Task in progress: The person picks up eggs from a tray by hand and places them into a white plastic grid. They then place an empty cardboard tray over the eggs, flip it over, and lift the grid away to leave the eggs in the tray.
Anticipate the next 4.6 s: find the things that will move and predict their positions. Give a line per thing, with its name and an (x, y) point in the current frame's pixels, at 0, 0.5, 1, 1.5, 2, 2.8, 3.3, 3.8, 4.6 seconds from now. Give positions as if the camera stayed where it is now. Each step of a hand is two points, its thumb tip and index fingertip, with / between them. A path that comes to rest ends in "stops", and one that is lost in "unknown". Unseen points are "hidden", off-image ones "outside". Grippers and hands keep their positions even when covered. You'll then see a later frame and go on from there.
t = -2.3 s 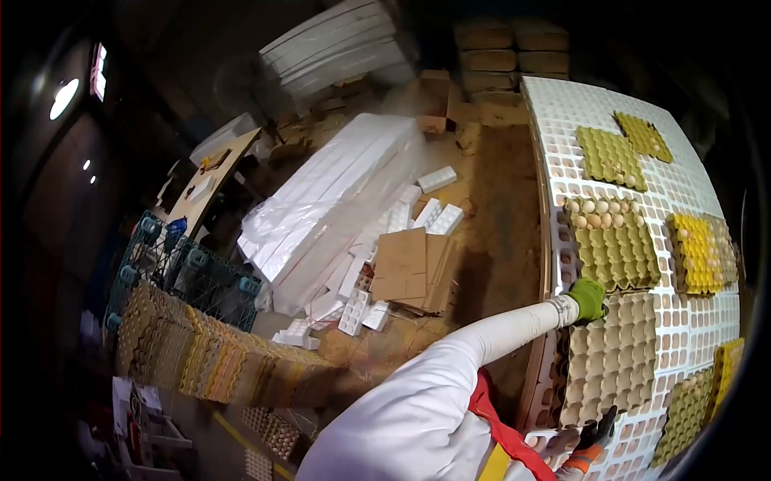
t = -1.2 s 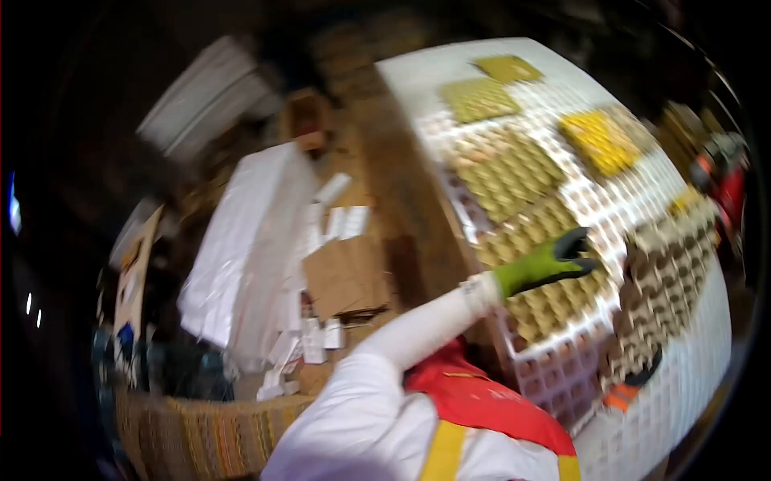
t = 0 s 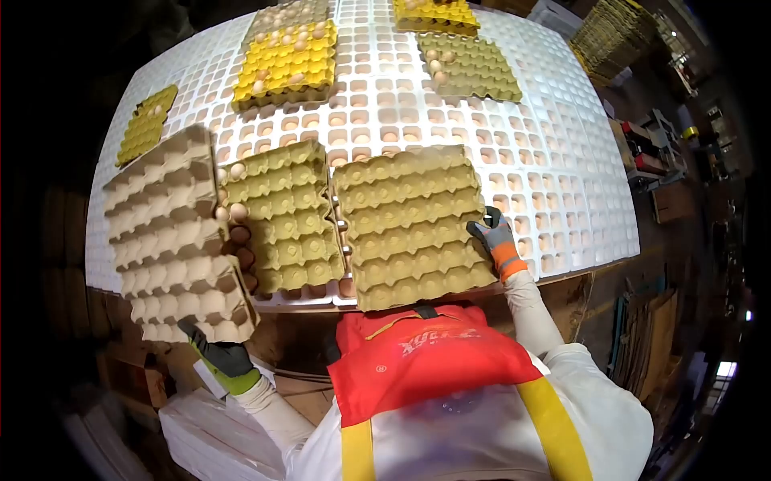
empty beige cardboard egg tray: (178, 238) (416, 197) (424, 206) (435, 206) stops
empty olive cardboard egg tray stack: (413, 226) (479, 271) hidden hidden hidden hidden hidden hidden hidden
olive cardboard tray with two rows of eggs: (282, 219) (282, 219) (282, 219) (282, 219) (268, 221) (558, 193) (557, 220) (556, 213) (556, 213)
left hand: (222, 322)/(187, 315) (436, 288)/(426, 260) (461, 273)/(452, 259) (293, 305)/(286, 290) (209, 233)/(220, 228) (521, 199)/(497, 178) (541, 227)/(524, 210) (557, 278)/(562, 260) (558, 257)/(552, 249)
right hand: (467, 224)/(481, 208) (487, 228)/(490, 217) (499, 240)/(493, 233) (510, 200)/(515, 180) (302, 186)/(301, 189) (601, 198)/(596, 186) (589, 211)/(584, 204) (573, 273)/(572, 256) (561, 247)/(558, 224)

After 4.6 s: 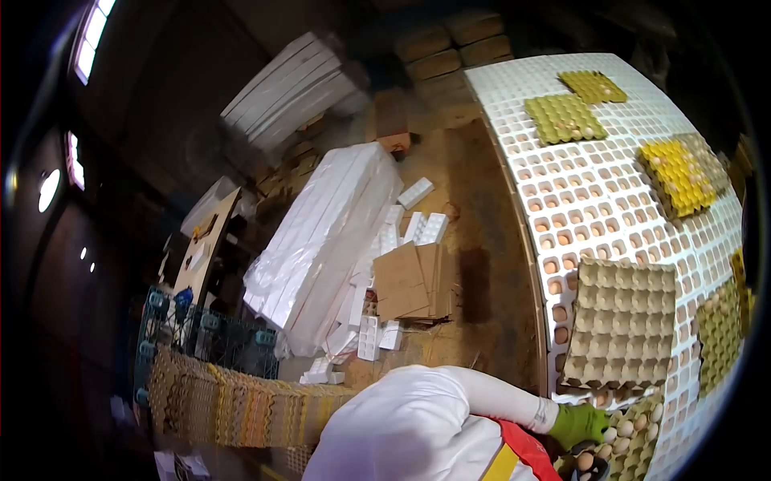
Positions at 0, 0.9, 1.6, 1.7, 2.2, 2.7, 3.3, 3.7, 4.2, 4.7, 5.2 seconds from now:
green cardboard tray with a few eggs: (718, 337) (718, 337) (718, 337) (718, 337) (718, 337) (718, 337) (718, 337) (722, 329) (735, 283) (700, 280) (700, 280)
handful of pale eggs: hidden (608, 397) (635, 441) (638, 446) (650, 469) hidden (695, 398) (694, 391) (687, 384) (692, 367) hidden
handful of brown eggs: (585, 462) (625, 448) hidden hidden hidden hidden hidden hidden hidden hidden hidden
left hand: (581, 448)/(589, 440) (620, 394)/(627, 392) (606, 442)/(622, 443) (607, 443)/(623, 442) unknown
right hand: (579, 464)/(603, 455) (601, 456)/(620, 450) (605, 455)/(607, 450) (606, 452)/(608, 447) unknown

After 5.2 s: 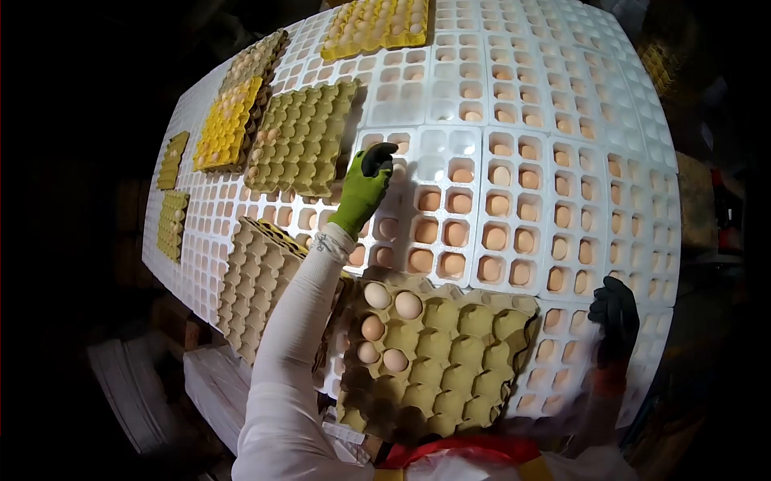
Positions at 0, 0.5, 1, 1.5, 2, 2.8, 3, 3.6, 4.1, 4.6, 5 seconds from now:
olive cardboard tray with two rows of eggs: (434, 358) (434, 358) (434, 358) (434, 358) (434, 358) (434, 358) (434, 358) (434, 358) (434, 358) (332, 365) (287, 297)
handful of mixed eggs: (372, 327) (372, 327) (372, 327) (373, 300) (349, 303) (419, 180) hidden hidden hidden hidden hidden
pair of eggs: (401, 333) (401, 333) (401, 333) (437, 332) (436, 299) hidden hidden hidden hidden hidden hidden
left hand: (387, 172)/(393, 154) (337, 295)/(338, 268) (354, 375)/(361, 356) (361, 343)/(367, 331) (337, 326)/(342, 294) (417, 191)/(408, 168) (410, 162)/(408, 145) (394, 108)/(389, 89) (338, 377)/(324, 336) (242, 377)/(227, 347) (220, 297)/(216, 275)
right hand: (616, 296)/(607, 281) (511, 380)/(511, 360) (397, 379)/(410, 358) (407, 368)/(412, 330) (430, 309)/(426, 305) (447, 127)/(446, 117) (430, 123)/(431, 114) (559, 247)/(544, 240) (510, 393)/(531, 365) (383, 449)/(393, 429) (315, 388)/(314, 362)

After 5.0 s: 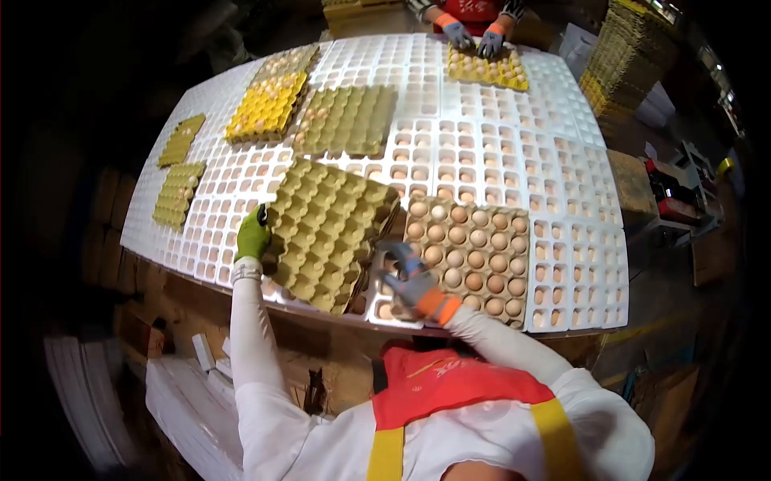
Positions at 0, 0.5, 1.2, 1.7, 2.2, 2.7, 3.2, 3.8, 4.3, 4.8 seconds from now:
handful of brown eggs: hidden hidden (459, 302) (464, 286) (477, 256) (488, 227) (462, 211) (498, 162) (562, 128) hidden
handful of tan eggs: hidden hidden (496, 306) (519, 287) (536, 281) (495, 146) hidden hidden hidden hidden
left hand: (263, 226)/(264, 205) (387, 264)/(393, 243) (466, 310)/(466, 291) (468, 296)/(472, 275) (485, 285)/(481, 275) (480, 225)/(482, 222) (467, 218)/(459, 203) (501, 171)/(495, 157) (565, 133)/(566, 122) (571, 120)/(576, 110)
right hand: (384, 275)/(387, 244) (518, 320)/(526, 298) (497, 322)/(501, 297) (520, 299)/(521, 280) (542, 280)/(536, 274) (498, 148)/(498, 142) (447, 81)/(448, 75) (516, 146)/(500, 137) (572, 130)/(577, 122) (604, 172)/(609, 157)

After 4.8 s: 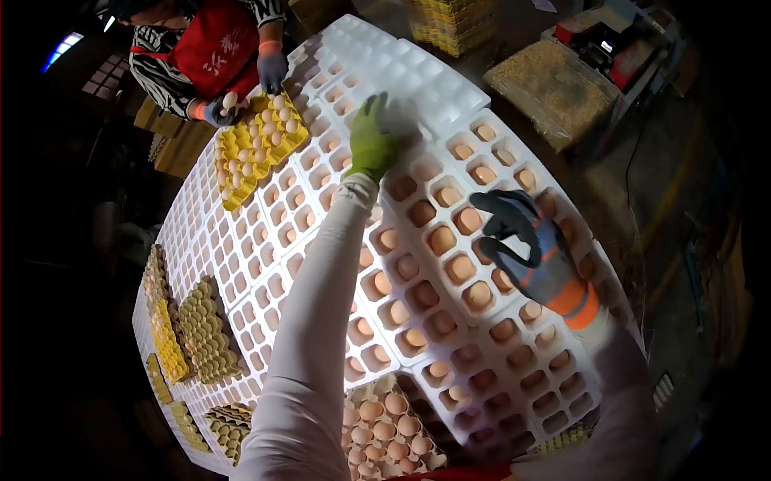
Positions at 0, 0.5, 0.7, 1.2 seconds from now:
left hand: (388, 125)/(384, 98) (296, 452)/(283, 439) (325, 471)/(310, 459) outside/(330, 479)
right hand: (488, 246)/(481, 203) (449, 440)/(446, 421) (432, 451)/(444, 425) (442, 451)/(473, 412)

